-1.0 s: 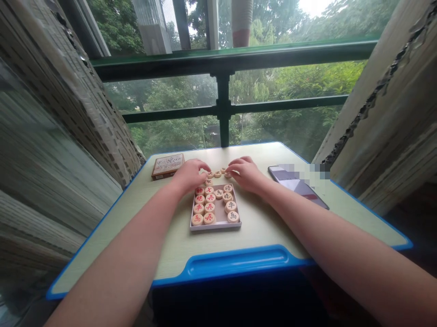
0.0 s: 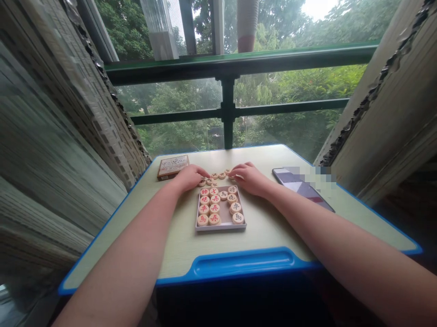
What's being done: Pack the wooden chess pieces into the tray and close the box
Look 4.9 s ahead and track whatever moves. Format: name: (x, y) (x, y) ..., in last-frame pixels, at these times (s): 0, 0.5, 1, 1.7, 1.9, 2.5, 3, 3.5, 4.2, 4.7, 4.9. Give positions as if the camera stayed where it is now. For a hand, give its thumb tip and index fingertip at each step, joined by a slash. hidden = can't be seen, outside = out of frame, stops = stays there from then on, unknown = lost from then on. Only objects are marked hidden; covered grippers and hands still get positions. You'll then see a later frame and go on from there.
round wooden chess piece, black character: hidden hidden hidden hidden (209, 178) (212, 171) (220, 169) (224, 169) (224, 172) (221, 188) (220, 192)
left hand: (201, 180)/(210, 178) (203, 185)/(209, 178) (204, 184)/(208, 174) (213, 182)/(216, 179) (213, 182)/(214, 179) (217, 176)/(214, 171) (229, 173)/(220, 171) (230, 173)/(223, 170) (225, 171)/(224, 171) (214, 169)/(216, 171) (215, 171)/(217, 171)
right hand: (235, 177)/(228, 177) (235, 177)/(228, 176) (236, 176)/(229, 176) (234, 177)/(229, 177) (234, 178)/(229, 177) (233, 173)/(226, 170) (224, 175)/(222, 169) (223, 175)/(223, 170) (225, 177)/(222, 169) (222, 190)/(222, 186) (221, 195)/(220, 190)

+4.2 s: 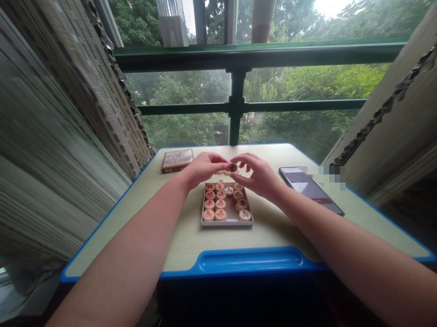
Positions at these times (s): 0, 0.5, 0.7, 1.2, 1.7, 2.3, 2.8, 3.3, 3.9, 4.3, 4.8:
round wooden chess piece, black character: (234, 167) (229, 184) stops
left hand: (234, 166)/(231, 167) (222, 164)/(223, 166) (223, 166)/(225, 167) (221, 167)/(226, 168) (222, 169)/(226, 169) (221, 169)/(226, 170) (221, 171)/(224, 172) (220, 184)/(221, 182) (228, 191)/(223, 184) (226, 183)/(223, 181) (225, 180)/(221, 179)
right hand: (233, 173)/(230, 164) (228, 186)/(228, 182) (228, 191)/(227, 186) (230, 194)/(225, 185) (231, 193)/(225, 184) (231, 192)/(224, 186) (230, 190)/(223, 185) (232, 186)/(226, 182) (238, 186)/(244, 187) (232, 191)/(241, 188) (234, 191)/(241, 190)

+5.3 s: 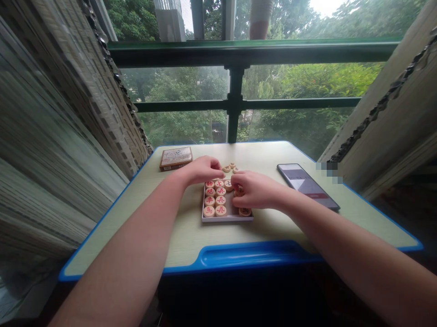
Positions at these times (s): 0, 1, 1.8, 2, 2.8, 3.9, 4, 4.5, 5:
left hand: (225, 176)/(220, 175) (226, 175)/(219, 175) (230, 172)/(223, 173) (230, 172)/(223, 173) (227, 168)/(220, 171) (211, 173)/(214, 169) (212, 173)/(214, 170) (213, 175)/(215, 172) (219, 166)/(221, 169)
right hand: (237, 199)/(238, 193) (232, 188)/(234, 185) (234, 189)/(234, 186) (234, 189)/(234, 185) (234, 184)/(236, 182) (246, 172)/(238, 171) stops

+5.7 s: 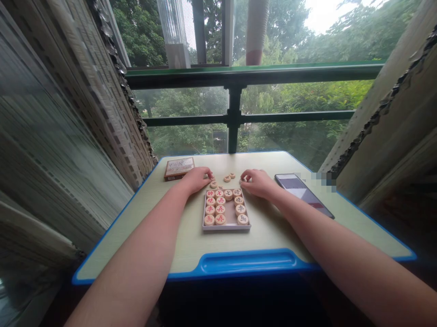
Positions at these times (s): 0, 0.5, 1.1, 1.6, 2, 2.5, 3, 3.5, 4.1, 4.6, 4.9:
round wooden chess piece, black character: (210, 176) (222, 168) (234, 171) (235, 170) (234, 172) (230, 199) (229, 201) stops
left hand: (211, 180)/(211, 179) (226, 171)/(222, 165) (234, 177)/(233, 170) (234, 174)/(234, 171) (233, 178)/(232, 173) (225, 197)/(225, 180) (225, 196)/(226, 181) (224, 196)/(227, 181) stops
right hand: (243, 181)/(242, 179) (238, 174)/(235, 169) (239, 170)/(237, 176) (240, 169)/(238, 170) (235, 176)/(235, 172) (231, 204)/(231, 198) (232, 206)/(229, 200) (231, 207)/(228, 203) (228, 208)/(231, 205) stops

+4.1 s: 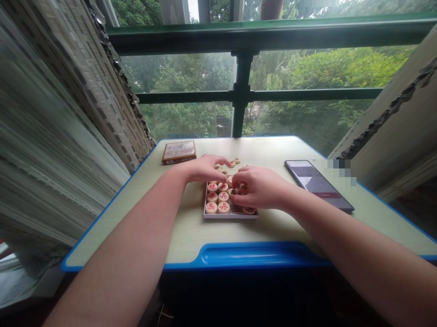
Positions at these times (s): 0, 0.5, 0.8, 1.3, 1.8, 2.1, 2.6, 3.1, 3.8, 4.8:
round wooden chess piece, black character: (247, 168) (247, 168) (247, 168) (247, 168) (247, 168) (247, 168) (247, 168) (250, 166) (236, 184) (234, 187)
left hand: (227, 182)/(231, 166) (225, 183)/(231, 167) (224, 183)/(231, 167) (227, 183)/(231, 168) (227, 183)/(232, 167) (227, 181)/(231, 167) (226, 169)/(230, 164) (213, 169)/(224, 165) (213, 166)/(220, 163) (216, 167)/(219, 163)
right hand: (233, 196)/(236, 192) (233, 195)/(236, 191) (233, 194)/(237, 191) (235, 192)/(236, 191) (242, 193)/(239, 199) (245, 179)/(240, 183) (254, 163)/(244, 162) (251, 165)/(248, 163) (237, 188)/(224, 170) (235, 189)/(233, 187)

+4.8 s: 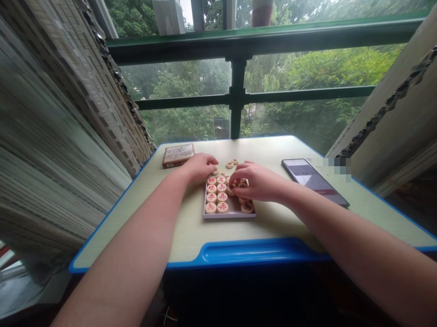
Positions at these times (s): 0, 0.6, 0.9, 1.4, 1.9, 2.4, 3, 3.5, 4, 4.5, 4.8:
round wooden chess piece, black character: (235, 162) (235, 162) (234, 163) (243, 164) (233, 174) (233, 194) (233, 201) stops
round wooden chess piece, black character: (216, 172) (216, 172) (213, 167) (211, 164) (210, 163) (210, 163) (209, 164) (210, 163) (227, 161) (234, 166) (233, 167)
left hand: (214, 169)/(218, 165) (215, 170)/(217, 168) (215, 167)/(217, 167) (213, 168)/(215, 162) (215, 167)/(215, 162) (213, 168)/(214, 163) (213, 168)/(214, 163) (214, 167)/(215, 162) (231, 168)/(228, 157) (235, 174)/(234, 163) (234, 175)/(232, 165)
right hand: (233, 189)/(231, 188) (243, 167)/(236, 164) (236, 166)/(229, 165) (244, 164)/(242, 163) (235, 177)/(230, 170) (234, 201)/(229, 195) (238, 194)/(231, 202) (238, 195)/(232, 203) (239, 163)/(238, 164) (238, 164)/(238, 171) (235, 174)/(233, 167)

